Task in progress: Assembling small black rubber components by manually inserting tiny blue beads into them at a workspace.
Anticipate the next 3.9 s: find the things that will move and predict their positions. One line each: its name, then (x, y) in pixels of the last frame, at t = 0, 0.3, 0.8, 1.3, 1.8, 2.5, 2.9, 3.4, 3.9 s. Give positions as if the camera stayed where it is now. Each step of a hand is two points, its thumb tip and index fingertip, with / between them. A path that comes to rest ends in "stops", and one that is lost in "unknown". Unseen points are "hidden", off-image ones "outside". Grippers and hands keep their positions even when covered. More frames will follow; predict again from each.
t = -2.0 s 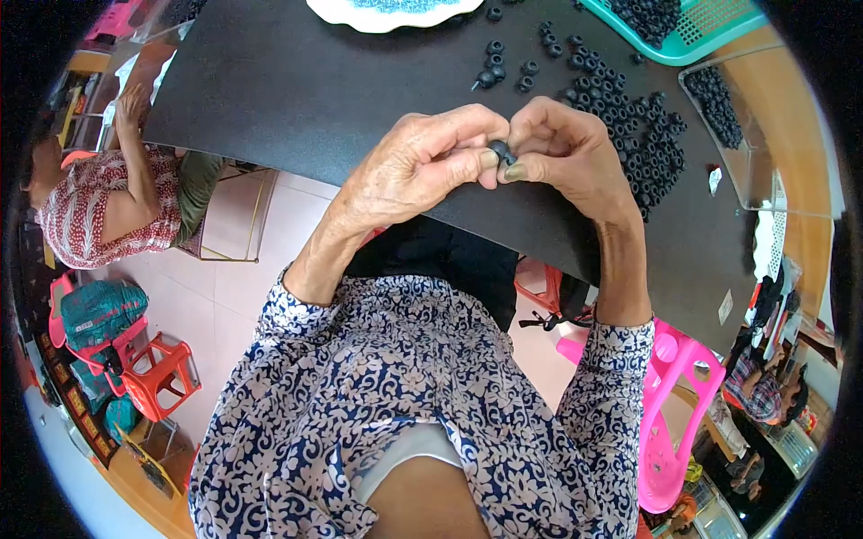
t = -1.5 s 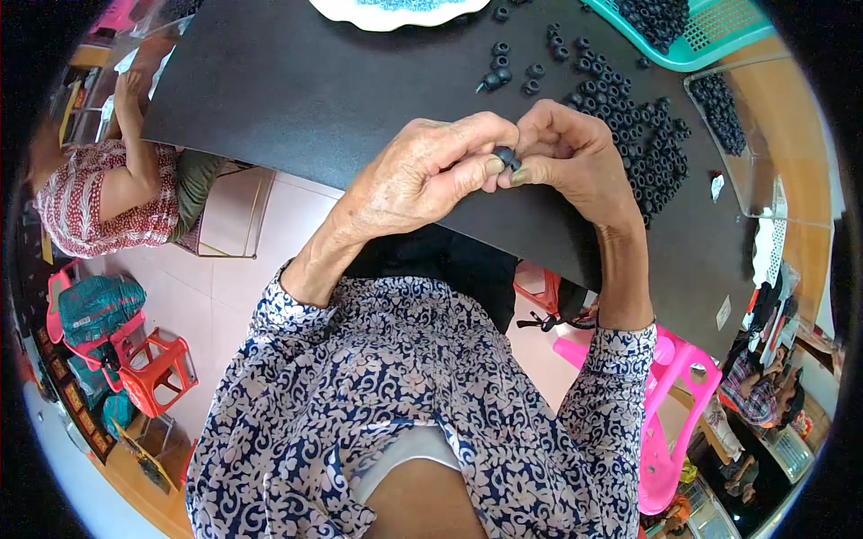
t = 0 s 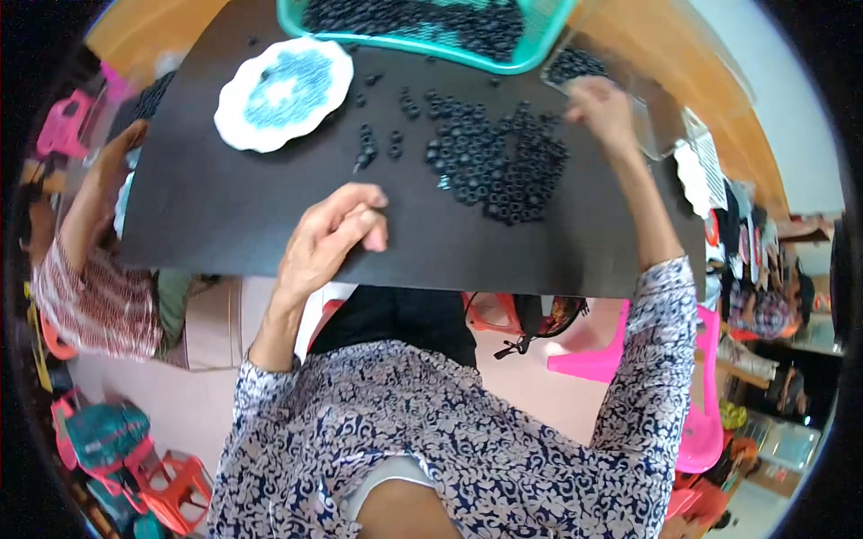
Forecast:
black rubber component: hidden hidden hidden hidden (401, 126) (357, 180) (365, 183) (340, 187) (360, 191)
left hand: (370, 212)/(381, 206) (365, 211)/(377, 204) (365, 212)/(377, 207) (368, 211)/(379, 206) (359, 190)/(372, 188) (345, 184)/(364, 171) (358, 192)/(364, 173) (336, 189)/(350, 185) (359, 204)/(359, 193)
right hand: (573, 86)/(574, 84) (536, 69)/(532, 69) (420, 86)/(408, 73) (427, 96)/(421, 83) (410, 135)/(406, 117) (380, 191)/(366, 162) (382, 193)/(362, 166) (355, 151)/(349, 142) (300, 77)/(296, 72)

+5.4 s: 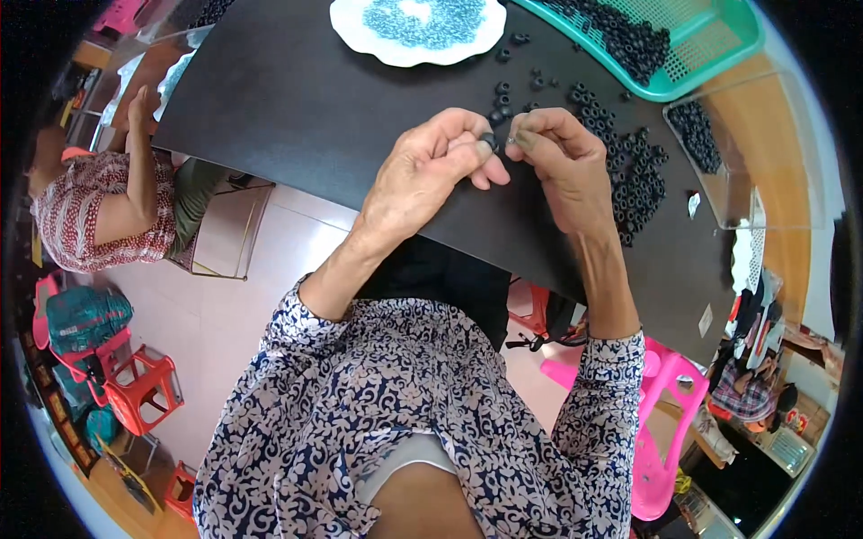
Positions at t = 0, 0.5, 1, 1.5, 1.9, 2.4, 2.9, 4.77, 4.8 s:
black rubber component: (488, 140) (492, 146) (491, 146) (487, 146) (490, 149) (483, 148) (491, 149) (505, 166) (505, 166)
tiny blue spring-like bead: (510, 140) (503, 145) (500, 144) (499, 148) (500, 148) (494, 147) (500, 149) hidden hidden
small black rubber cap: hidden hidden hidden hidden (556, 78) (542, 96) (510, 153) (512, 177) (513, 176)
left hand: (480, 143)/(492, 139) (484, 146)/(499, 142) (485, 146)/(497, 143) (482, 143)/(492, 143) (483, 151)/(493, 147) (481, 150)/(493, 144) (484, 150)/(494, 143) (502, 169)/(510, 162) (503, 169)/(511, 164)
right hand: (523, 135)/(521, 127) (516, 147)/(514, 131) (511, 148)/(510, 132) (526, 141)/(519, 129) (569, 79)/(562, 61) (557, 105)/(548, 91) (522, 164)/(520, 145) (513, 182)/(517, 160) (514, 183)/(518, 161)

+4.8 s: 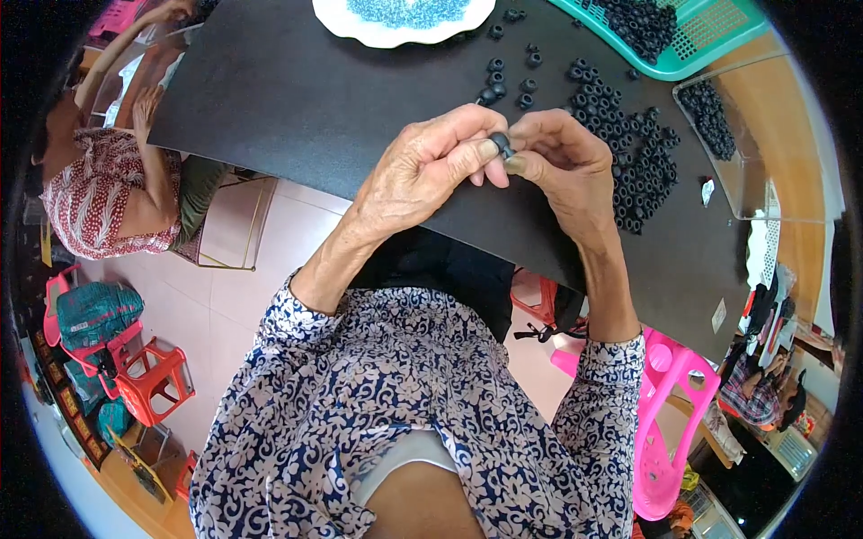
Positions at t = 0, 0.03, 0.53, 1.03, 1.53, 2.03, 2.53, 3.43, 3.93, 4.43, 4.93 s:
left hand: (496, 145)/(507, 139) (498, 145)/(508, 141) (500, 151)/(512, 145) (504, 143)/(517, 140) (499, 132)/(510, 143) (463, 91)/(484, 96) (421, 79)/(455, 84) (456, 114)/(469, 109) (495, 132)/(506, 135) (483, 132)/(497, 129) (489, 135)/(502, 134)
right hand: (510, 159)/(514, 136) (511, 160)/(515, 137) (513, 164)/(521, 145) (514, 160)/(524, 138) (512, 157)/(514, 128) (723, 115)/(721, 113) (568, 97)/(564, 88) (509, 139)/(508, 115) (515, 142)/(515, 119) (511, 141)/(503, 122) (501, 151)/(498, 135)

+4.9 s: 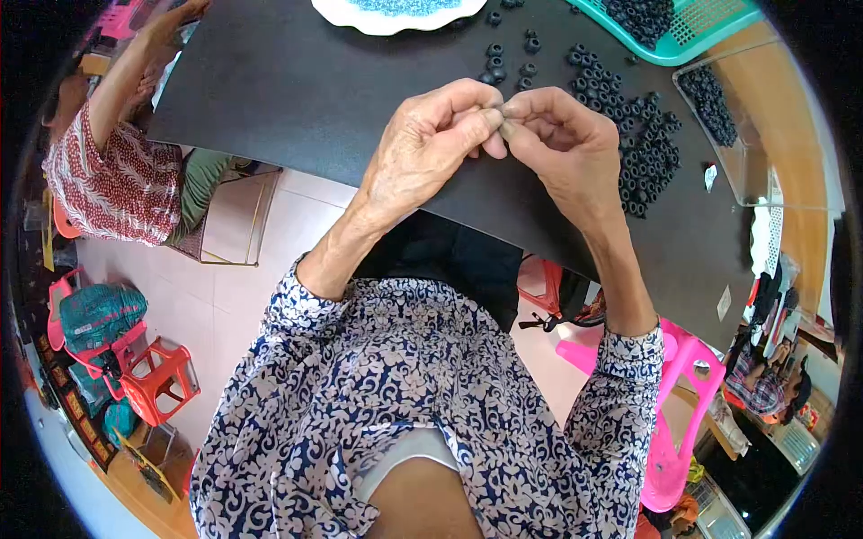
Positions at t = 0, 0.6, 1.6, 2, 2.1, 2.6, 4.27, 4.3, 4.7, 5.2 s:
tangled cluster of blue spring-like beads: (503, 115) (495, 115) (498, 136) (498, 130) (498, 128) (508, 115) (506, 102) (506, 102) (513, 98) (519, 93)
left hand: (494, 112)/(507, 113) (476, 96)/(491, 91) (466, 93)/(479, 87) (469, 107)/(476, 103) (474, 112)/(480, 103) (491, 126)/(503, 107) (487, 98)/(495, 119) (486, 97)/(495, 120) (488, 99)/(501, 137) (489, 108)/(486, 102)
right hand: (507, 129)/(503, 113) (508, 129)/(507, 116) (561, 118)/(548, 102) (512, 140)/(509, 120) (513, 138)/(512, 119) (523, 130)/(525, 114) (518, 116)/(515, 100) (517, 117)/(515, 100) (523, 111)/(528, 95) (526, 110)/(526, 96)

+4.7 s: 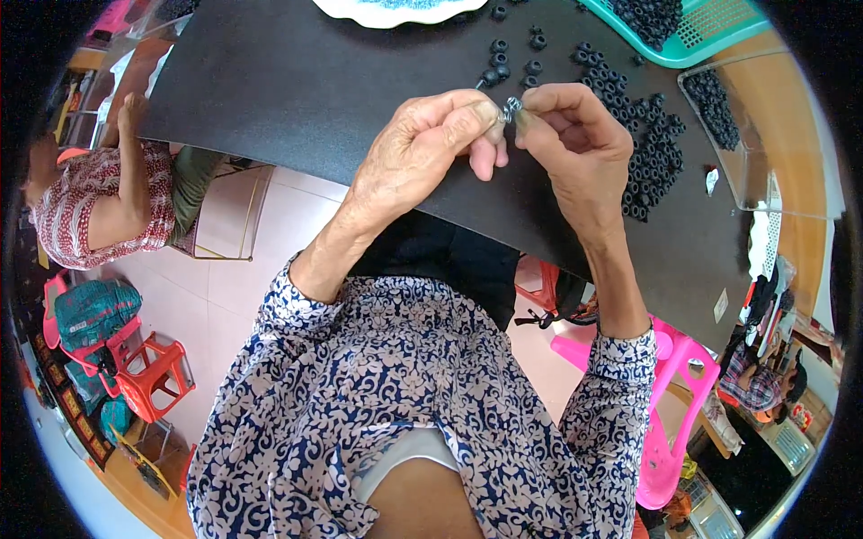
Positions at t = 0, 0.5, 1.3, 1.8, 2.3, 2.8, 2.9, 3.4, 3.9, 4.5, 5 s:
left hand: (484, 107)/(497, 147) (485, 114)/(482, 108) (497, 108)/(508, 113) (494, 116)/(507, 123) (492, 120)/(504, 127) (478, 103)/(501, 93) (491, 115)/(509, 99) (502, 119)/(514, 102) (500, 120)/(502, 110) (509, 130)/(520, 104) (491, 122)/(502, 100)
right hand: (522, 119)/(527, 102) (525, 117)/(525, 102) (516, 122)/(517, 106) (512, 127)/(515, 113) (512, 132)/(514, 115) (513, 128)/(516, 111) (513, 128)/(517, 112) (518, 122)/(518, 109) (520, 125)/(524, 108) (514, 129)/(519, 113) (522, 118)/(519, 105)

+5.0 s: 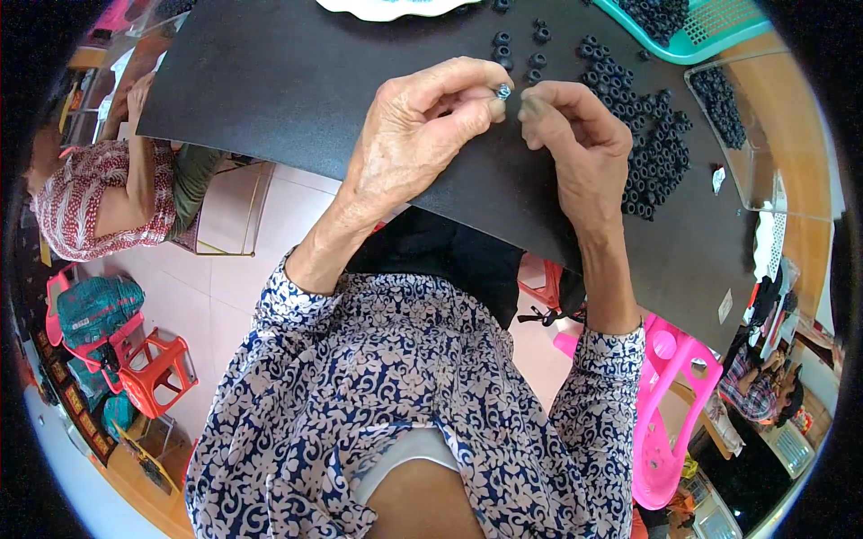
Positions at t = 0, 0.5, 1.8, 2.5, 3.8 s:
tangled cluster of blue spring-like beads: (503, 92) (511, 106) (515, 104) (506, 84) (506, 84)
left hand: (494, 114)/(505, 91) (494, 114)/(513, 88) (490, 116)/(510, 94) (447, 64)/(465, 56) (502, 133)/(510, 109)
right hand: (526, 109)/(522, 97) (518, 113)/(519, 108) (526, 111)/(516, 104) (605, 103)/(596, 84) (580, 146)/(587, 133)

